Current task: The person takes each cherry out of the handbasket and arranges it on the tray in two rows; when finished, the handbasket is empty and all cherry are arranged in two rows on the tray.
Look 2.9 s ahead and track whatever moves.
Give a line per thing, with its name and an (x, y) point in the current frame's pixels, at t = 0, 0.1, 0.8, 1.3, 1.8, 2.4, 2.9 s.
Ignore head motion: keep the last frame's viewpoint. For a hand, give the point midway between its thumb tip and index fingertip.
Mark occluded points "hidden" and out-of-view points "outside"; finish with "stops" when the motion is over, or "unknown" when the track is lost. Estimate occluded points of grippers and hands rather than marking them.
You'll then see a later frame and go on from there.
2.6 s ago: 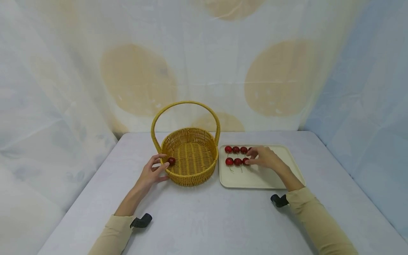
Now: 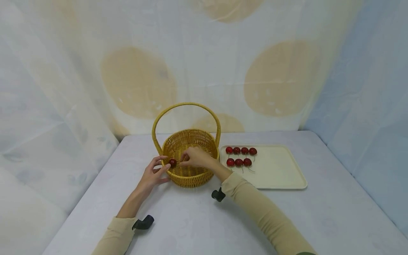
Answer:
right hand: (181, 164) (180, 165) (174, 162) (171, 163) (172, 167) (174, 168) (178, 167)

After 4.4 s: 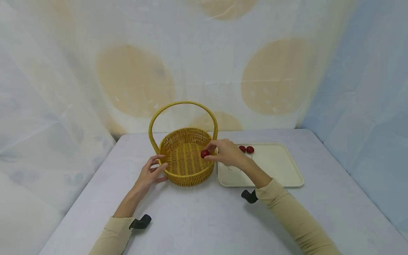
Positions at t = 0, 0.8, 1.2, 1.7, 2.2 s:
red cherry: (205, 154) (229, 155) (244, 156) (254, 158) (254, 159)
right hand: (207, 155) (231, 156) (246, 157) (255, 159) (256, 160)

